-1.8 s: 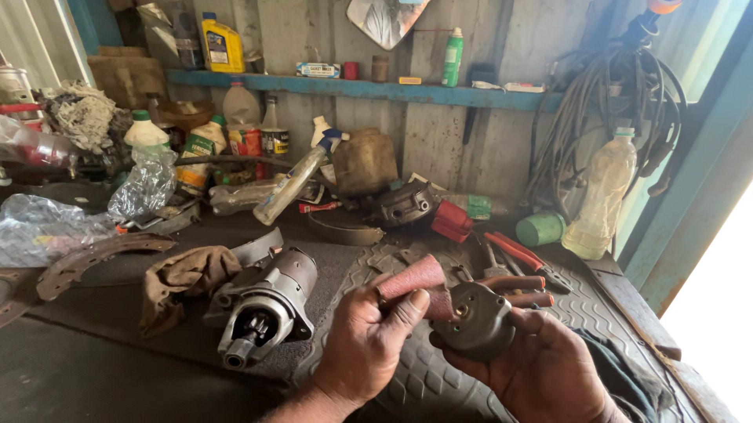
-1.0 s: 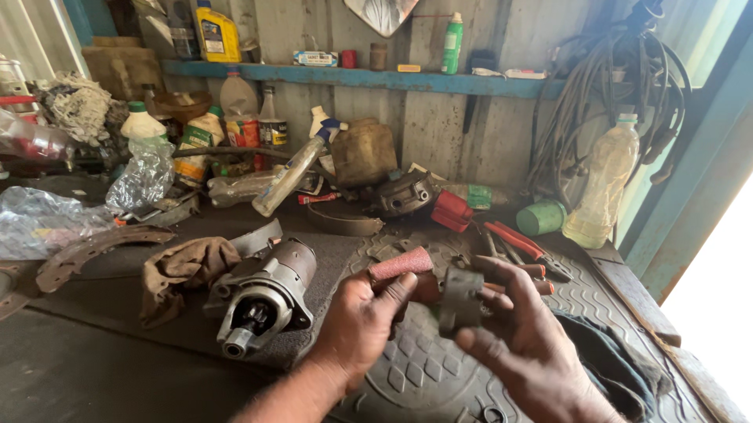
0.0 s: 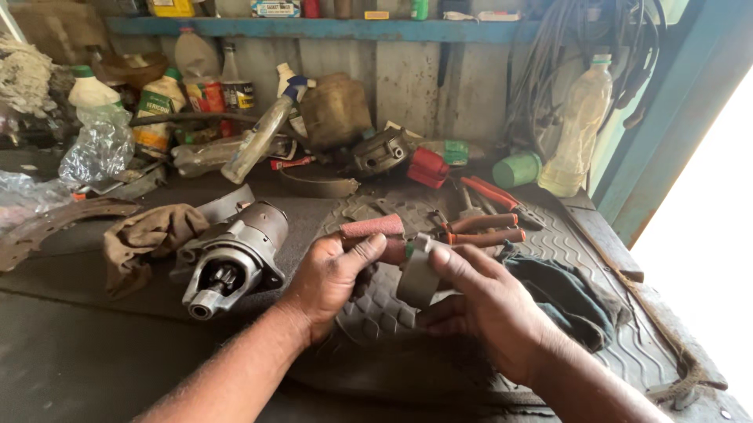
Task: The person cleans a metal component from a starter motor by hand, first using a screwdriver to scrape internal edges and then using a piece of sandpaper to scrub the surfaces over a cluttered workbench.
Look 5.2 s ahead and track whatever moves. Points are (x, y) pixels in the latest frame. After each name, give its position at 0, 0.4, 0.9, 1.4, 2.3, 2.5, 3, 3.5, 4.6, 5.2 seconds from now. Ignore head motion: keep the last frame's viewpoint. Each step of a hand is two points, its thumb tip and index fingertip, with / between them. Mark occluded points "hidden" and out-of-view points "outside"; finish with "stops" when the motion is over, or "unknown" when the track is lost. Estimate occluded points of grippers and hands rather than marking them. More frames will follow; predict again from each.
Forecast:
left hand: (379, 236)/(397, 228) (377, 242)/(395, 237) (383, 250)/(399, 254) (372, 244)/(390, 243) (386, 236)/(399, 253) (381, 241)/(401, 241) (386, 240)/(396, 257) (376, 231)/(375, 253) (379, 238)/(389, 258) (380, 233)/(386, 255)
right hand: (432, 261)/(431, 246) (413, 296)/(430, 236) (408, 323)/(433, 235) (418, 287)/(444, 226) (432, 270)/(455, 227) (426, 282)/(458, 227) (446, 245)/(438, 245) (399, 303)/(441, 207) (427, 269)/(441, 259) (404, 304)/(442, 222)

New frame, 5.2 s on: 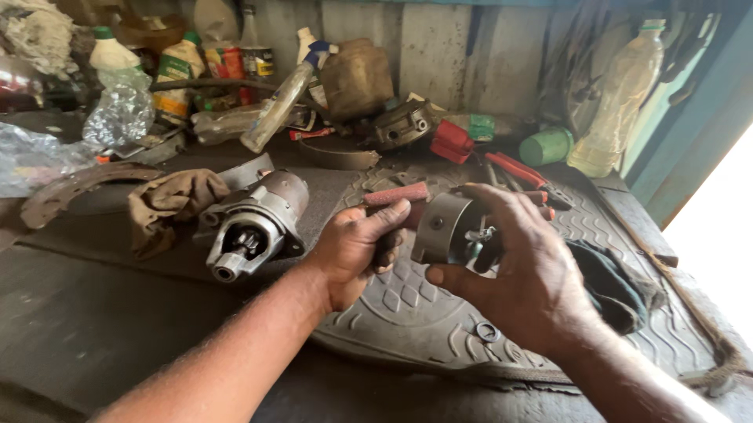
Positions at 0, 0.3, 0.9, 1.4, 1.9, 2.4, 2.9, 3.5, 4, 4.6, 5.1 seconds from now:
round metal starter motor end cap: (447, 230) (452, 234) (444, 230) (443, 232) (444, 238) (453, 245) (452, 229) (448, 234) (453, 248) (454, 240) (448, 231)
right hand: (430, 272)/(471, 190) (471, 215)/(452, 230) (429, 273)/(470, 178) (429, 270)/(467, 190) (449, 240)/(475, 198) (468, 217)/(462, 214) (437, 262)/(471, 189) (441, 247)/(485, 189) (462, 220)/(472, 211) (475, 209)/(464, 220) (452, 260)/(474, 221)

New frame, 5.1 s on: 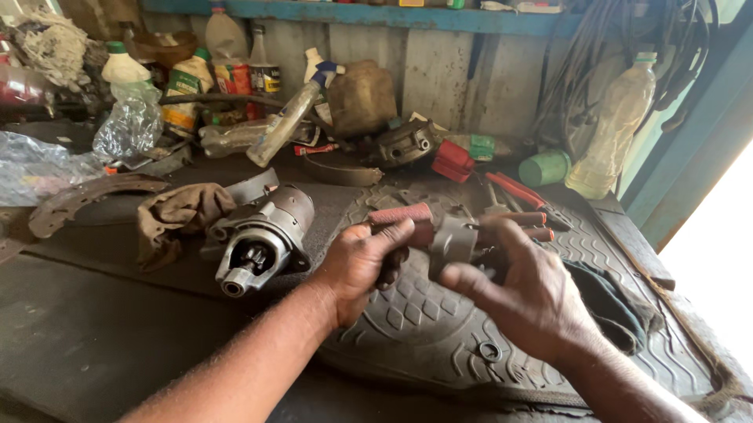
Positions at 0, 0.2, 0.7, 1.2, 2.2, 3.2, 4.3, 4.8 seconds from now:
round metal starter motor end cap: (453, 248) (456, 256) (459, 255) (461, 255) (457, 260) (451, 263) (447, 259) (452, 263)
left hand: (415, 220)/(410, 244) (408, 226)/(428, 234) (417, 225)/(425, 246) (418, 226)/(428, 246) (414, 231)/(432, 244) (404, 228)/(419, 244) (405, 227)/(417, 245) (406, 229)/(422, 250)
right hand: (457, 276)/(478, 238) (455, 268)/(476, 240) (440, 291)/(482, 216) (446, 281)/(489, 223) (472, 233)/(465, 226) (452, 256)/(457, 256) (442, 273)/(476, 227) (455, 249)/(468, 242)

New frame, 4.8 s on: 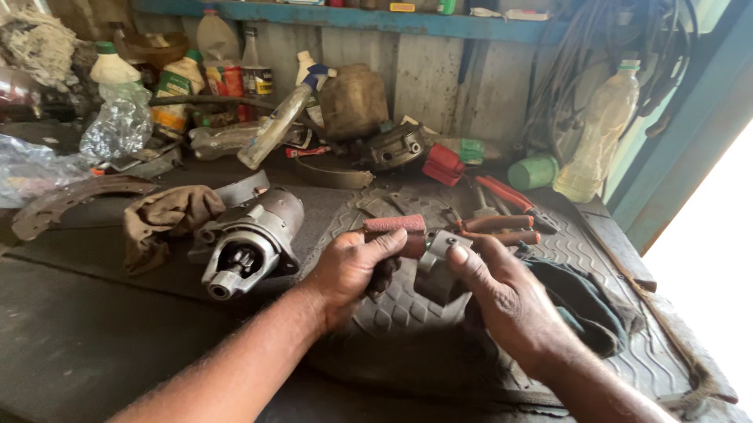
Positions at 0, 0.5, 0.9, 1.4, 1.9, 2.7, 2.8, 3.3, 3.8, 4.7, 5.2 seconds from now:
right hand: (445, 253)/(459, 246) (466, 236)/(446, 238) (454, 256)/(458, 242) (441, 270)/(465, 244) (443, 265)/(471, 229) (474, 234)/(457, 243) (460, 245)/(454, 234) (460, 246)/(452, 256) (436, 283)/(470, 228) (428, 291)/(466, 206) (475, 233)/(449, 250)

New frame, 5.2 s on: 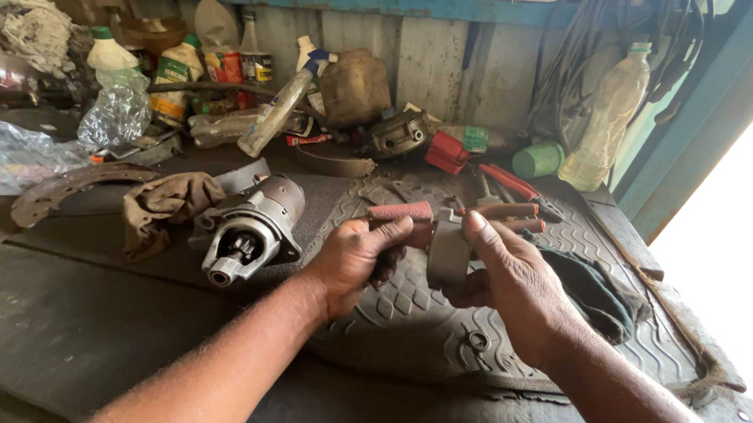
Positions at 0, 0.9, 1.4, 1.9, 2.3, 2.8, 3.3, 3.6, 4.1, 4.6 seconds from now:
rolled red sandpaper: (402, 217) (394, 212) (397, 215) (399, 214) (399, 216) (391, 214) (388, 209) (391, 215) (395, 216) (403, 220)
round metal starter motor end cap: (449, 250) (445, 242) (442, 253) (447, 250) (450, 248) (440, 248) (436, 240) (436, 251) (439, 257) (449, 266)
left hand: (408, 220)/(420, 242) (402, 215)/(404, 237) (401, 217)/(416, 238) (405, 214)/(411, 238) (405, 219)/(413, 242) (395, 218)/(403, 237) (393, 211)/(398, 234) (395, 220)/(407, 240) (402, 218)/(418, 240) (408, 223)/(430, 237)
right hand: (478, 218)/(451, 236) (429, 288)/(471, 207) (438, 274)/(472, 231) (452, 233)/(459, 248) (457, 231)/(454, 220) (453, 243)/(456, 267) (440, 264)/(466, 230) (447, 239)/(450, 259) (468, 236)/(479, 288) (451, 243)/(478, 198)

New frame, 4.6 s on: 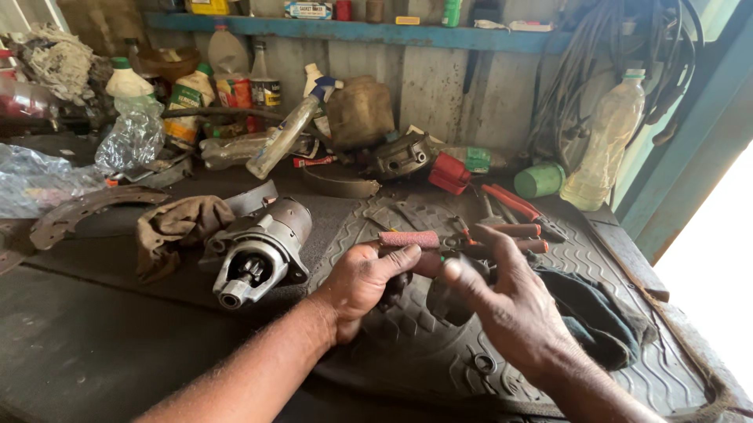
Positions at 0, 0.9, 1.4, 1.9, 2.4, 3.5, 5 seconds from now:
rolled red sandpaper: (409, 244) (400, 237) (404, 238) (399, 232) (402, 237) (401, 233) (395, 227)
round metal starter motor end cap: (454, 289) (450, 272) (454, 274) (448, 265) (451, 276) (446, 263) (445, 255)
left hand: (414, 247)/(436, 260) (406, 240)/(417, 264) (408, 239)/(426, 255) (404, 236)/(416, 254) (407, 239)/(430, 253) (408, 236)/(405, 258) (399, 229)/(404, 252)
right hand: (456, 267)/(482, 223) (465, 255)/(467, 265) (481, 240)/(460, 243) (447, 274)/(468, 234) (464, 253)/(464, 243) (442, 305)/(480, 227) (445, 292)/(478, 218)

